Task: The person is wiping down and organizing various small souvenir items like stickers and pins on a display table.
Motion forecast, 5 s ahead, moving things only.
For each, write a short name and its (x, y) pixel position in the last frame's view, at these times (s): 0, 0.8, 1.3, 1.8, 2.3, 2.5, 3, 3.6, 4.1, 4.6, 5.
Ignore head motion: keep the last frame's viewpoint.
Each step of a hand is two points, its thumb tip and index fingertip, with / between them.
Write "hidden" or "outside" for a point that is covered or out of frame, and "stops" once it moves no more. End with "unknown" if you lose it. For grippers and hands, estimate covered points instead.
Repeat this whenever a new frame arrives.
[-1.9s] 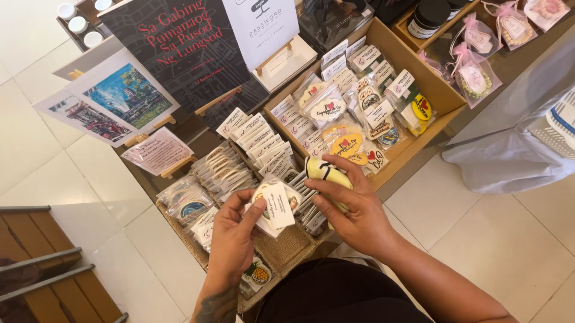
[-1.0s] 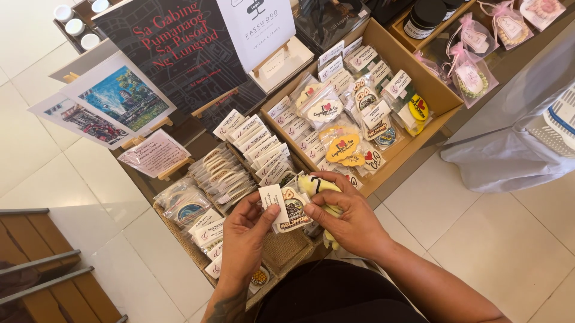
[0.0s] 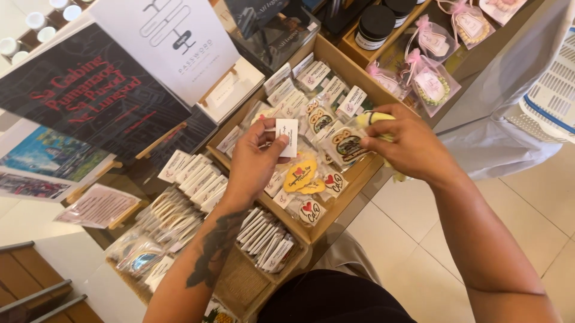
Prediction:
yellow cloth with dark stripes: (377, 124) (365, 119) (367, 117) (369, 122) (360, 123) (359, 122) (378, 131) (368, 157) (333, 199) (270, 258) (266, 265)
bagged CDO Philippines magnet: (348, 146) (337, 136) (336, 132) (340, 133) (340, 148) (340, 151) (358, 155) stops
white printed label card: (287, 137) (300, 140) (294, 138) (303, 138) (283, 132) (281, 139) (257, 138) (250, 137) (244, 137) stops
left hand: (285, 137)/(283, 125) (317, 142)/(319, 133) (309, 139)/(311, 130) (319, 145)/(319, 133) (288, 138)/(289, 128) (284, 144)/(282, 135) (253, 141)/(250, 132) (232, 137)/(235, 132) (195, 202)/(187, 192) (194, 252)/(189, 243) (173, 257)/(172, 254)
right hand: (364, 143)/(368, 135) (353, 131)/(349, 128) (353, 129)/(353, 130) (355, 124)/(354, 128) (349, 141)/(354, 141) (350, 142)/(354, 140) (369, 132)/(368, 125) (360, 158)/(356, 152) (334, 196)/(329, 173) (263, 257)/(257, 222) (257, 262)/(251, 227)

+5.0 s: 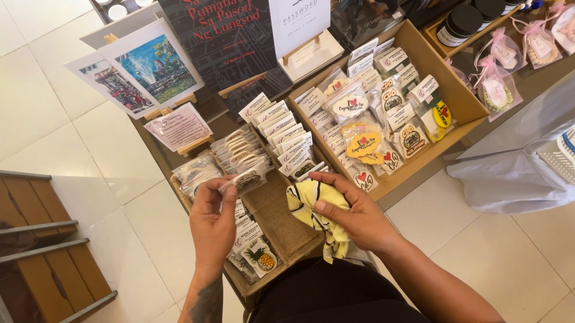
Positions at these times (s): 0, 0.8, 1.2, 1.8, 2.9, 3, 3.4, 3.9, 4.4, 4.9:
yellow cloth with dark stripes: (321, 211) (277, 198) (280, 203) (294, 181) (444, 123) (424, 107) (446, 90) (372, 183) (342, 204) (326, 196)
bagged CDO Philippines magnet: (244, 181) (253, 218) (262, 207) (277, 198) (406, 128) (407, 131) (419, 126) (419, 138) stops
left hand: (234, 188)/(231, 187) (243, 174)/(280, 164) (240, 183)/(273, 177) (277, 198)/(281, 184) (398, 124)/(392, 120) (399, 128)/(395, 121) (397, 128)/(396, 117) (280, 147)/(274, 137) (258, 183)/(255, 174) (257, 181)/(256, 178)
right hand: (316, 205)/(310, 177) (280, 225)/(270, 206) (274, 232)/(269, 196) (293, 209)/(283, 184) (422, 124)/(420, 120) (423, 127)/(419, 123) (428, 108)/(426, 100) (374, 168)/(361, 139) (342, 186)/(331, 168) (318, 199)/(316, 174)

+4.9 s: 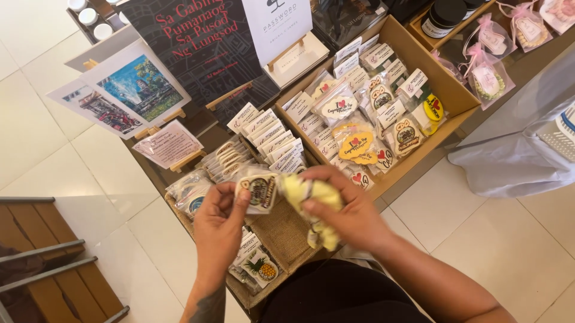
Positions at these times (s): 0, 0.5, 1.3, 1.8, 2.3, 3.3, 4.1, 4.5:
yellow cloth with dark stripes: (314, 202) (287, 202) (458, 149) (393, 183) (335, 209) (287, 198) (300, 198) (315, 180)
bagged CDO Philippines magnet: (257, 191) (268, 178) (407, 138) stops
bagged CDO Philippines magnet: hidden hidden hidden hidden hidden (264, 203) (268, 199) (280, 191)
left hand: (246, 193)/(245, 189) (254, 184)/(252, 178) (403, 134)/(396, 131) (289, 158)/(286, 148) (241, 197)/(239, 190) (261, 202)/(260, 186) (269, 205)/(265, 185) (278, 198)/(273, 179)
right hand: (306, 206)/(303, 181) (295, 227)/(280, 209) (481, 128)/(475, 111) (401, 160)/(384, 141) (339, 178)/(321, 172) (290, 212)/(279, 189) (290, 204)/(288, 181) (314, 193)/(306, 169)

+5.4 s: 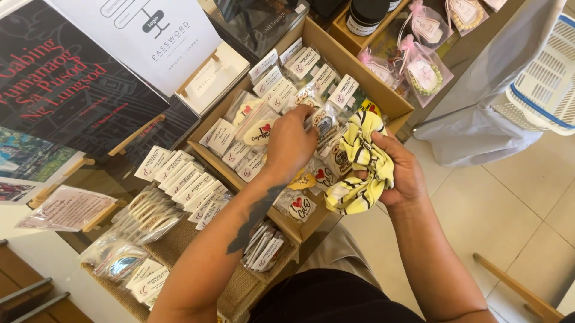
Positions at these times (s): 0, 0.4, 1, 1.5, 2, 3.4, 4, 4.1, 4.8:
yellow cloth with dark stripes: (362, 161) (339, 177) (255, 255) (255, 251) (253, 250) (225, 269) (346, 180) (349, 179) (340, 182)
bagged CDO Philippines magnet: (322, 125) (329, 122) (339, 118) stops
bagged CDO Philippines magnet: hidden hidden hidden hidden hidden (185, 226) (303, 95) (314, 92) (318, 92)
left hand: (315, 128)/(312, 112) (225, 171)/(215, 151) (162, 235)/(158, 227) (170, 236)/(161, 222) (178, 230)/(165, 219) (170, 232)/(169, 219) (297, 97)/(287, 88) (308, 85)/(298, 76) (282, 107)/(282, 88)
right hand: (376, 134)/(363, 122) (355, 144)/(332, 138) (253, 223)/(234, 224) (252, 222)/(237, 221) (248, 222)/(234, 221) (228, 284)/(206, 265) (359, 148)/(346, 141) (360, 148)/(348, 140) (347, 151)/(335, 137)

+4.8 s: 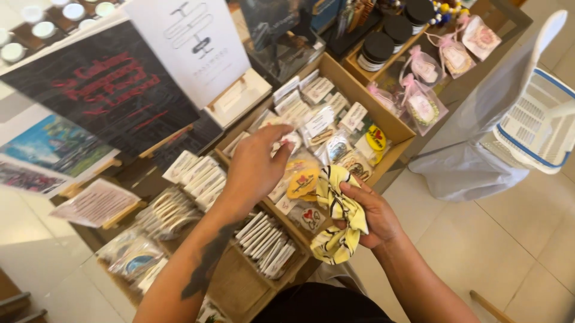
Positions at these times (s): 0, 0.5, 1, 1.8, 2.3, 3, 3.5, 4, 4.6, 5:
yellow cloth with dark stripes: (339, 214) (277, 264) (267, 274) (236, 276) (225, 282) (343, 204) (347, 205) (306, 231) (262, 277) (261, 279)
bagged CDO Philippines magnet: hidden hidden hidden (196, 249) (206, 244) (310, 141) (320, 130) (319, 135) stops
left hand: (289, 144)/(291, 128) (160, 233)/(156, 223) (173, 241)/(169, 230) (181, 256)/(183, 239) (185, 250)/(189, 232) (301, 142)/(300, 129) (310, 128)/(311, 115) (270, 221)/(272, 202) (174, 238)/(166, 222) (169, 244)/(163, 241)
right hand: (345, 185)/(334, 172) (272, 238)/(261, 219) (260, 250)/(253, 230) (229, 286)/(215, 263) (229, 298)/(207, 278) (350, 180)/(344, 163) (350, 181)/(340, 166) (301, 214)/(289, 199) (250, 260)/(243, 239) (248, 262)/(241, 241)

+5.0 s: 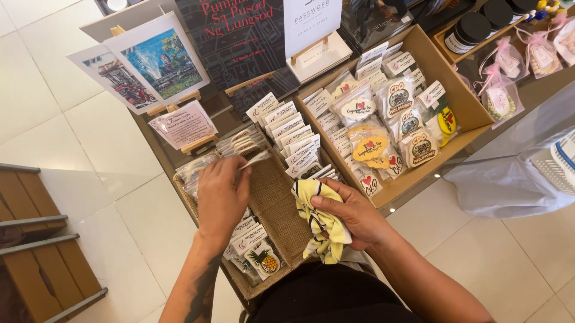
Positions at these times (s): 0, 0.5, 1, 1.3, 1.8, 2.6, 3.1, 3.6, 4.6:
yellow cloth with dark stripes: (323, 218) (308, 194) (345, 194) (413, 176) (442, 143) (351, 198) (341, 210) (346, 210) (379, 173)
bagged CDO Philippines magnet: (253, 161) (284, 189) (303, 160) (380, 127) (407, 123) (410, 129) stops
bagged CDO Philippines magnet: hidden hidden hidden hidden hidden hidden hidden (255, 159) (348, 130)
left hand: (248, 168)/(244, 165) (276, 188)/(276, 177) (290, 162)/(285, 149) (374, 119)/(369, 111) (403, 121)/(402, 111) (239, 170)/(237, 155) (246, 167)/(243, 158) (250, 168)/(246, 163) (341, 131)/(333, 124)
right hand: (316, 199)/(305, 184) (302, 205)/(300, 179) (333, 202)/(330, 177) (409, 161)/(402, 145) (444, 125)/(431, 116) (343, 180)/(329, 166) (334, 192)/(321, 176) (337, 193)/(324, 180) (373, 185)/(370, 161)

